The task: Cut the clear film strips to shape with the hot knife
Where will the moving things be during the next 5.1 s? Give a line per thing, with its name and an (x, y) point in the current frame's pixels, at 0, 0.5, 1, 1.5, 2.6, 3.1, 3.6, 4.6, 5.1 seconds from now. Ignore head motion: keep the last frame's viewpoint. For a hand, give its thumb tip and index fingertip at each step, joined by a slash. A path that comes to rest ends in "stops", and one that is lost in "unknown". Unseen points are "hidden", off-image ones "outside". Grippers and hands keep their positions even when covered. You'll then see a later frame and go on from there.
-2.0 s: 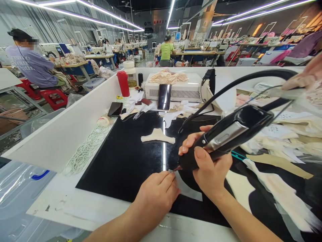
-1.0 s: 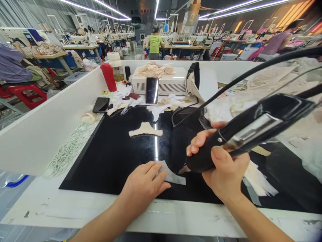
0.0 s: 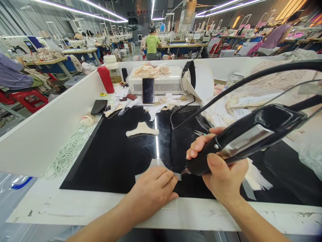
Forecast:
black corded hot knife: (244, 138) (245, 138) (249, 144) (207, 134) (162, 140) (164, 142) (162, 141) (166, 152) (185, 139)
clear T-shaped film piece: (157, 168) (157, 168) (156, 168) (156, 168) (146, 178) (145, 179) (146, 179) (142, 183) (154, 175)
left hand: (180, 196)/(177, 179) (180, 195)/(178, 178) (178, 195)/(178, 179) (142, 182)/(145, 167) (133, 177)/(138, 174) (132, 177)/(139, 174) (132, 176)/(139, 173) (132, 177)/(140, 176) (141, 177)/(149, 172)
right hand: (206, 153)/(213, 134) (206, 151)/(212, 134) (210, 157)/(215, 136) (173, 150)/(193, 138) (135, 158)/(149, 136) (137, 160)/(147, 141) (136, 158)/(147, 139) (137, 169)/(148, 149) (165, 143)/(180, 125)

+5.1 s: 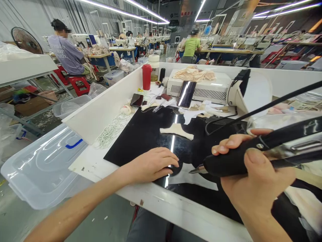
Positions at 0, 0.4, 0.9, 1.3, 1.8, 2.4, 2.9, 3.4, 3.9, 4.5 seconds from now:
black corded hot knife: (267, 149) (266, 142) (257, 143) (258, 149) (266, 150) (261, 159) (286, 151) (282, 139) (281, 140) (271, 143)
clear T-shaped film piece: (187, 176) (191, 177) (191, 177) (189, 180) (188, 180) (180, 182) (187, 169) (182, 159) (185, 168) (184, 171)
left hand: (172, 173)/(182, 172) (180, 183)/(194, 170) (180, 192)/(193, 169) (180, 196)/(191, 171) (178, 195)/(192, 169) (179, 196)/(193, 169) (175, 177)/(176, 176) (178, 158)/(181, 152) (189, 185)/(194, 166) (189, 192)/(197, 165)
right hand: (239, 146)/(254, 134) (228, 143)/(241, 131) (219, 145)/(232, 134) (219, 154)/(230, 140) (223, 157)/(233, 142) (215, 165)/(222, 148) (241, 151)/(253, 138) (236, 140)/(252, 131) (233, 139)/(249, 131) (226, 143)/(243, 136)

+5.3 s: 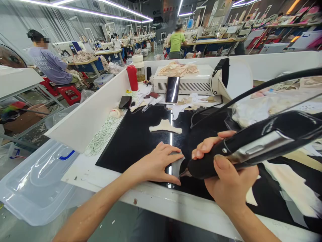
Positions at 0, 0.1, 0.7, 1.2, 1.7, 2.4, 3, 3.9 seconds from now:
black corded hot knife: (252, 144) (253, 146) (263, 141) (259, 136) (243, 139) (243, 144) (244, 152) (252, 131)
left hand: (181, 187)/(189, 158) (181, 187)/(188, 160) (169, 181)/(175, 164) (170, 187)/(174, 172) (171, 189)/(176, 173) (172, 187)/(181, 172) (171, 188)/(181, 172) (181, 178)/(188, 161)
right hand: (212, 152)/(220, 137) (213, 156)/(220, 139) (217, 148)/(229, 135) (215, 140)/(228, 128) (203, 147)/(215, 134) (200, 152)/(212, 137) (200, 164)/(207, 146) (215, 135)/(228, 124)

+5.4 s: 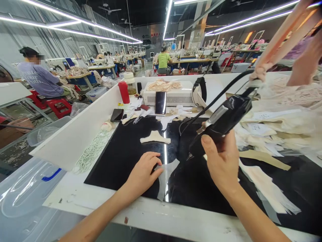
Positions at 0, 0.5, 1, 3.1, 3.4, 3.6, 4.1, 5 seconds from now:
black corded hot knife: (223, 122) (218, 186) stops
clear T-shaped film piece: (166, 175) (165, 177) (157, 139) hidden hidden hidden hidden hidden
left hand: (162, 168)/(162, 168) (161, 165)/(162, 167) (153, 139)/(152, 132) unknown
right hand: (202, 135)/(208, 127) (171, 163)/(166, 157) (163, 138)/(161, 141) (145, 185)/(137, 176) (145, 189)/(137, 177) (142, 198)/(134, 184) (141, 200)/(134, 190) (135, 226)/(131, 223)

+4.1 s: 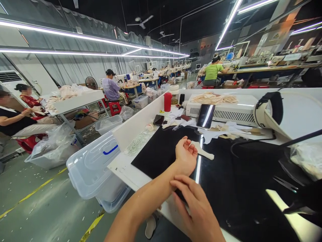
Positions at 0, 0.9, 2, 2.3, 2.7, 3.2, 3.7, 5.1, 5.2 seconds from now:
clear T-shaped film piece: hidden hidden hidden hidden hidden hidden (308, 236) outside outside
left hand: (188, 139)/(186, 138) (188, 142)/(187, 140) (181, 145)/(179, 144) (181, 146)/(179, 145) (183, 148)/(181, 146) (218, 171)/(217, 170) outside outside outside
right hand: (177, 193)/(172, 182) (168, 212)/(165, 208) unknown

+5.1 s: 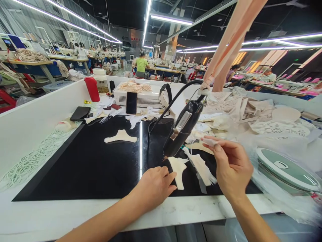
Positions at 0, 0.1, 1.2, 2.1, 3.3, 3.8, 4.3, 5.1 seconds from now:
clear T-shaped film piece: (210, 143) (214, 153) (134, 184) (137, 185) (134, 168) (134, 166) (136, 167) (127, 167)
clear T-shaped film piece: hidden hidden hidden hidden hidden (201, 167) (214, 166) (192, 185)
left hand: (173, 188)/(174, 176) (173, 187)/(174, 176) (135, 170)/(133, 174) (133, 171)/(131, 176) (126, 171)/(127, 172) (126, 172)/(128, 170) (127, 176)/(130, 174) (153, 187)/(160, 177)
right hand: (216, 145)/(213, 145) (225, 150)/(221, 149) (149, 184)/(149, 188) (152, 172)/(145, 173) (161, 179)/(157, 180) (207, 176)/(208, 173) (223, 164)/(218, 166) (192, 178)/(191, 185)

